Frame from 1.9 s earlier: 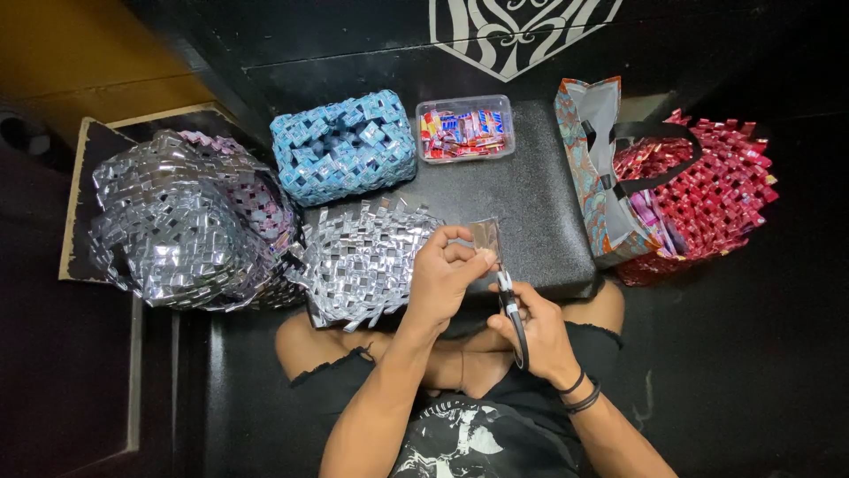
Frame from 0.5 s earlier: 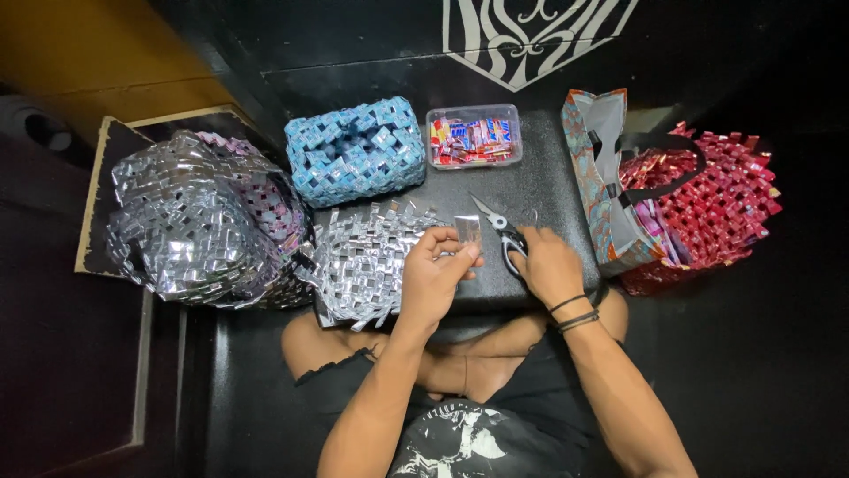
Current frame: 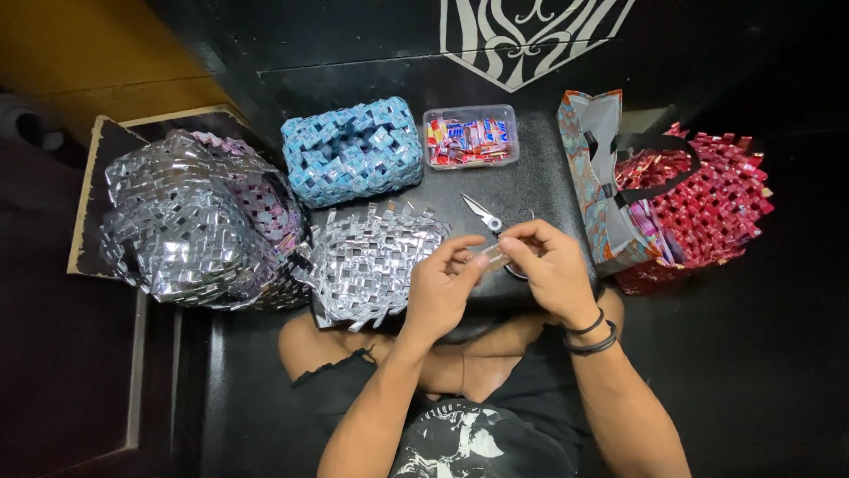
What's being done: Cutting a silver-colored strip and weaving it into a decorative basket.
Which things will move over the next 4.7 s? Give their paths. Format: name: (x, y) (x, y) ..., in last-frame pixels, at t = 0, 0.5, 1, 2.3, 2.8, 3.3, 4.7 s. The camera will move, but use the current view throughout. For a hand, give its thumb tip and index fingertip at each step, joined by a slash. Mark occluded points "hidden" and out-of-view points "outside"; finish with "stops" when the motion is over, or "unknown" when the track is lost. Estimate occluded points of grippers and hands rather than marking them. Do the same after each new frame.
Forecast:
left hand: (484, 261)/(481, 244) (480, 262)/(468, 240) (487, 261)/(488, 260) (494, 270)/(488, 267) (493, 275)/(489, 270) (494, 277)/(493, 278) (496, 271)/(489, 266)
right hand: (506, 243)/(503, 239) (511, 260)/(510, 244) (500, 262)/(507, 241) (509, 265)/(507, 263) (509, 269)/(510, 270) stops

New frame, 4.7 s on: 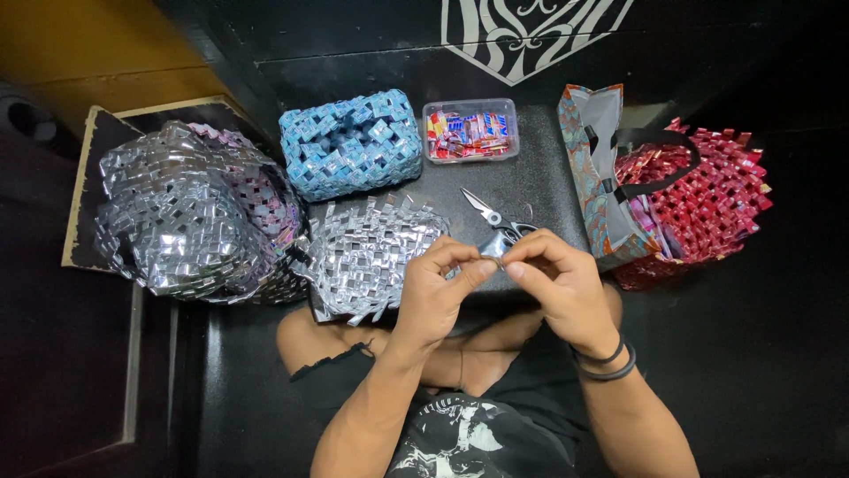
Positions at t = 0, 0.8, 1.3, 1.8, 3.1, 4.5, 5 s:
silver foil strip: (495, 251) (501, 257) (493, 245) (497, 249) (503, 255) (500, 257) (503, 266)
left hand: (495, 265)/(487, 259) (500, 266)/(493, 275) (494, 256)/(490, 258) (493, 266)/(494, 263) (500, 272)/(498, 268) (504, 278)/(500, 265) (493, 277)/(487, 240)

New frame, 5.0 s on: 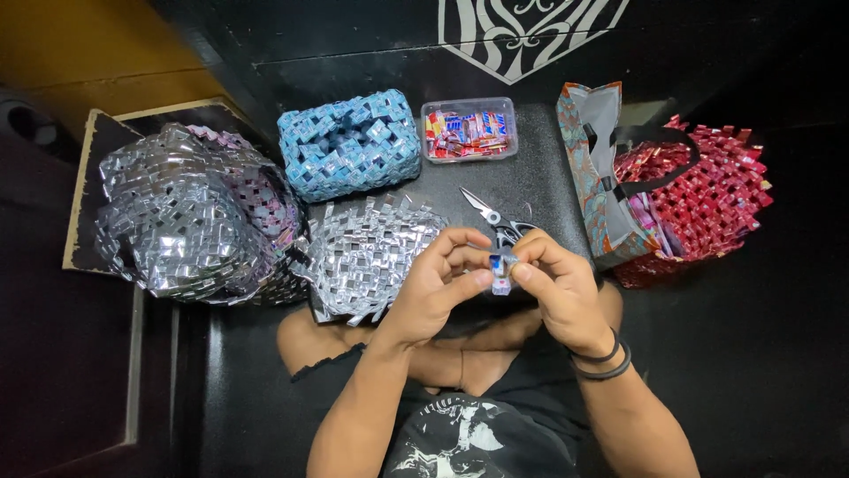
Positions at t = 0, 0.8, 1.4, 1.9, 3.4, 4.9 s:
silver foil strip: (501, 267) (493, 293) (491, 246) (491, 246) (481, 246) (488, 247)
left hand: (492, 278)/(486, 241) (486, 289)/(464, 266) (486, 252)/(481, 237) (484, 253)/(481, 241) (490, 256)/(479, 233) (483, 254)/(481, 242)
right hand: (515, 265)/(512, 275) (497, 305)/(513, 308) (497, 252)/(495, 246) (501, 252)/(506, 242) (499, 248)/(498, 231) (494, 252)/(494, 243)

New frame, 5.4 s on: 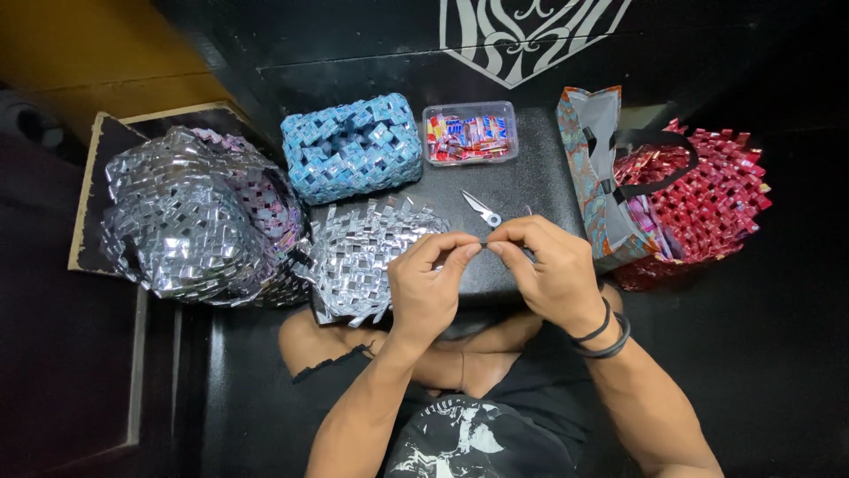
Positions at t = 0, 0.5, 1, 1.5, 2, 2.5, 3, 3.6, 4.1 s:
silver foil strip: (483, 244) (468, 260) (419, 255) (428, 236) (354, 211) (378, 218) (390, 222) (391, 223) (381, 225)
small unfinished silver woven basket: (375, 260) (375, 260) (375, 260) (375, 260) (376, 260) (409, 248) (422, 253) (423, 252) (427, 258)
left hand: (477, 243)/(475, 242) (463, 261)/(462, 260) (407, 253)/(407, 253) (372, 242)/(363, 229) (333, 223)/(339, 214) (363, 235)/(365, 226) (376, 238)/(376, 227) (374, 236)/(374, 227) (380, 240)/(378, 225)
right hand: (497, 238)/(491, 241) (476, 264)/(474, 253) (434, 251)/(436, 255) (442, 234)/(441, 225) (363, 214)/(364, 215) (390, 224)/(388, 222) (401, 230)/(400, 226) (403, 228)/(402, 225) (392, 224)/(393, 222)

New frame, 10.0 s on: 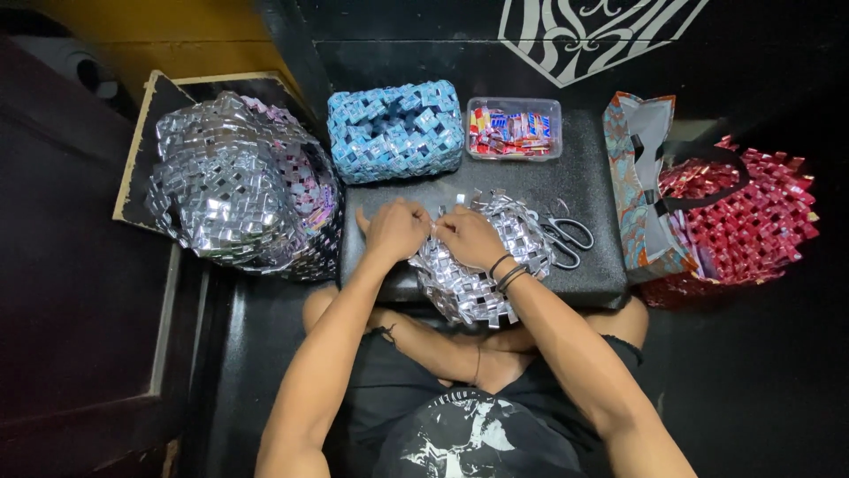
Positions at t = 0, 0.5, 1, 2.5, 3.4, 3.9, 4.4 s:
left hand: (426, 221)/(427, 225) (428, 222)/(432, 222) (425, 232)/(425, 219) (431, 224)/(437, 196) (431, 205)/(438, 190) (438, 196)/(449, 182) (427, 222)/(426, 204)
right hand: (438, 229)/(438, 237) (438, 236)/(435, 240) (438, 238)/(435, 235) (442, 227)/(441, 224) (448, 220)/(445, 212) (448, 219)/(447, 216) (441, 216)/(448, 224)

